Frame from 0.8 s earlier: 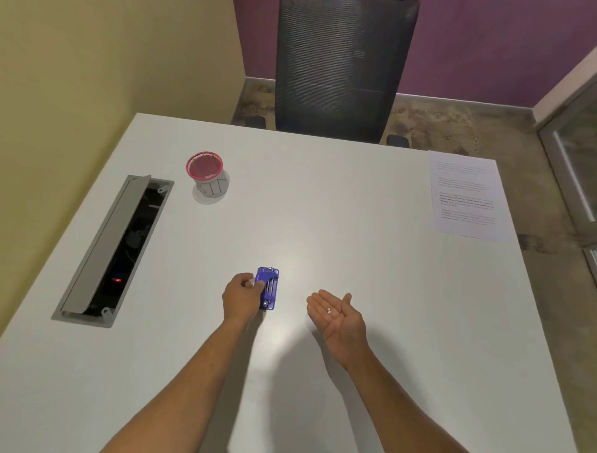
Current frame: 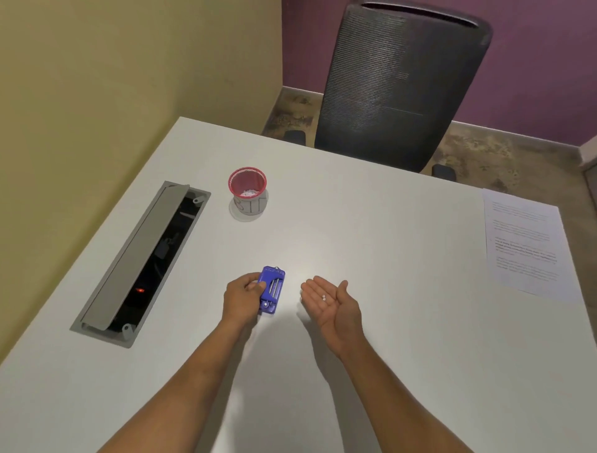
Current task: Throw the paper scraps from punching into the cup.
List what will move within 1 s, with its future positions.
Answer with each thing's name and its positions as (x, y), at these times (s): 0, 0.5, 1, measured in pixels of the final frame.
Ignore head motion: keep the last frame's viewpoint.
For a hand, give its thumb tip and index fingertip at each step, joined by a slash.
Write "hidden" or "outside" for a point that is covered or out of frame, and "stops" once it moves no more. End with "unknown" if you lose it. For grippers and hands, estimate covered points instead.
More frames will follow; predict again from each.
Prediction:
blue hole punch: (271, 289) (248, 253) (241, 247)
small white paper scraps: (324, 298) (289, 220) hidden
left hand: (260, 286)/(268, 279) (236, 248)/(242, 242) (229, 244)/(234, 240)
right hand: (339, 281)/(312, 283) (302, 204)/(279, 207) (262, 153)/(254, 163)

